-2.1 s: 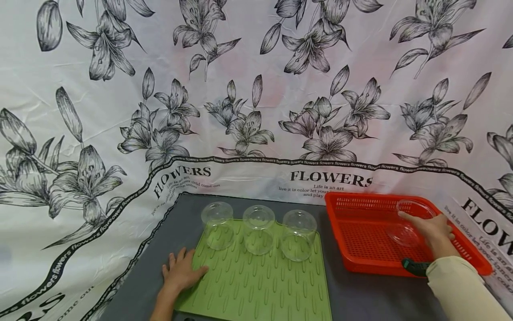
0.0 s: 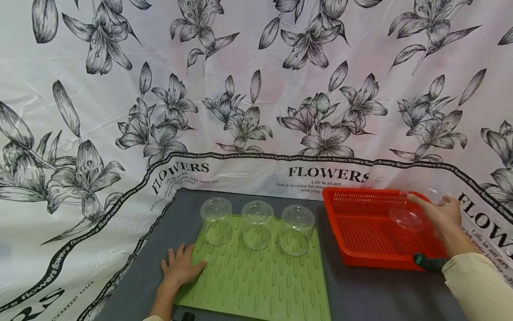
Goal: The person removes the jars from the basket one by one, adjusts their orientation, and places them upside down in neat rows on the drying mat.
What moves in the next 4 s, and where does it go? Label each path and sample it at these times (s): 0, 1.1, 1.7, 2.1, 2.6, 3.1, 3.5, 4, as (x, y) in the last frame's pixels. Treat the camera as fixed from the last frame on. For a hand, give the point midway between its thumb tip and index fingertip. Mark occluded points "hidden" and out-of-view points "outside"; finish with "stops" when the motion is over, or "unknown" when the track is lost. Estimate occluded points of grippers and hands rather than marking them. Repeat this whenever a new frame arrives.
clear plastic jar: (417, 209) (413, 204) (406, 205) (397, 205) (379, 208) (369, 211) (361, 213) (354, 215)
right hand: (433, 196) (432, 193) (423, 192) (412, 192) (393, 194) (382, 194) (376, 196) (367, 198)

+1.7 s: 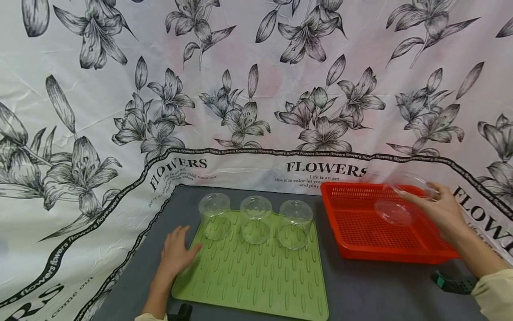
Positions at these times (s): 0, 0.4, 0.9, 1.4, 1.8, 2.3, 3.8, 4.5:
clear plastic jar: (403, 199) (394, 199) (376, 203) (366, 206) (359, 208) (352, 210) (315, 228) (304, 236)
left hand: (199, 234) (203, 224) (215, 223) (223, 221) (231, 218) (249, 218) (292, 218) (302, 225)
right hand: (420, 187) (409, 186) (391, 188) (379, 188) (373, 191) (365, 192) (324, 215) (312, 223)

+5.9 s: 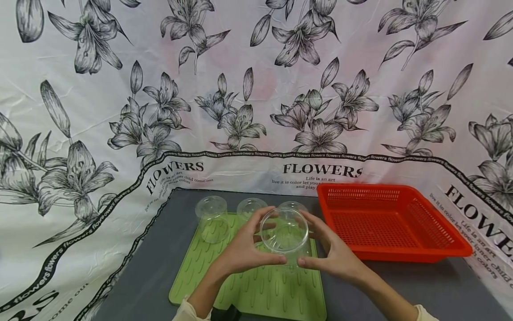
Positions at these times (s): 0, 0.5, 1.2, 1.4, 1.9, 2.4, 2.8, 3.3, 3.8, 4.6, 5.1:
clear plastic jar: (287, 240) (289, 237) (289, 236) (287, 235) (288, 230) (288, 233) (288, 235) (288, 235) (286, 232) (283, 223) (285, 223)
left hand: (284, 230) (282, 228) (282, 226) (281, 224) (277, 216) (290, 224) (292, 230) (287, 231) (276, 227) (267, 220) (269, 220)
right hand: (302, 232) (301, 239) (300, 236) (299, 234) (299, 231) (295, 235) (295, 235) (294, 236) (307, 230) (305, 227) (309, 220)

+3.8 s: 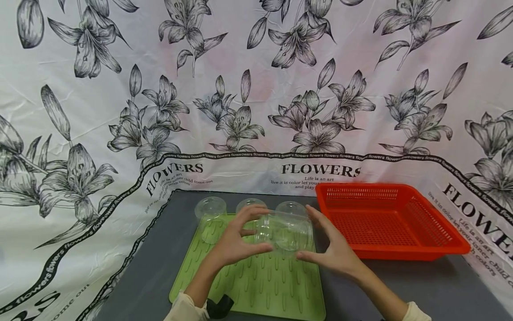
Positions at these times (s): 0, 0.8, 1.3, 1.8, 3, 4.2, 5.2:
clear plastic jar: (284, 231) (281, 223) (282, 223) (283, 223) (282, 235) (267, 239) (259, 245)
left hand: (274, 226) (265, 219) (267, 220) (266, 216) (282, 232) (268, 233) (200, 232)
right hand: (305, 229) (303, 226) (306, 219) (307, 219) (292, 232) (279, 231) (269, 236)

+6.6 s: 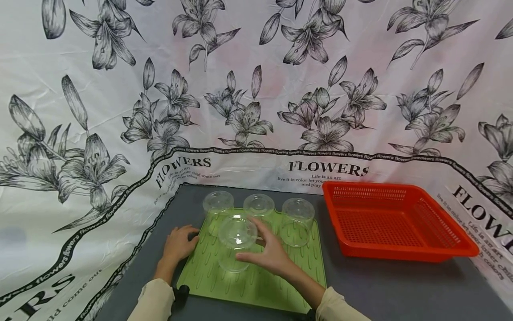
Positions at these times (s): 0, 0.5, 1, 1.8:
clear plastic jar: (236, 243) (222, 244) (210, 247) hidden
right hand: (246, 233) (233, 234) (222, 236) unknown

